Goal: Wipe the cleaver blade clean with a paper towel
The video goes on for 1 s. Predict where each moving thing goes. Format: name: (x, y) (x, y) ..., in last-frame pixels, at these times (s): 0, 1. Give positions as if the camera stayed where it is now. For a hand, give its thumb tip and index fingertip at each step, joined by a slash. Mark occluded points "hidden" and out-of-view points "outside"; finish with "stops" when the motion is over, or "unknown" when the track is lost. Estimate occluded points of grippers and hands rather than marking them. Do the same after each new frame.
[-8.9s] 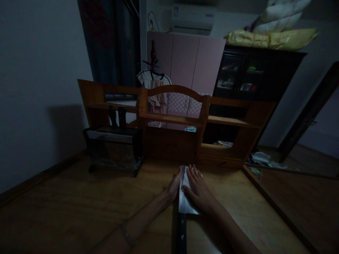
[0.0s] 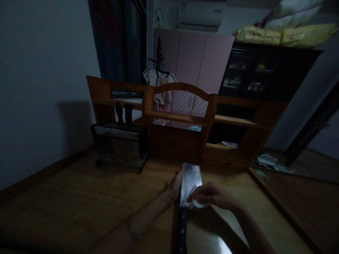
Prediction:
white paper towel: (194, 200) (194, 170)
right hand: (197, 200)/(192, 200) (197, 177)/(195, 166)

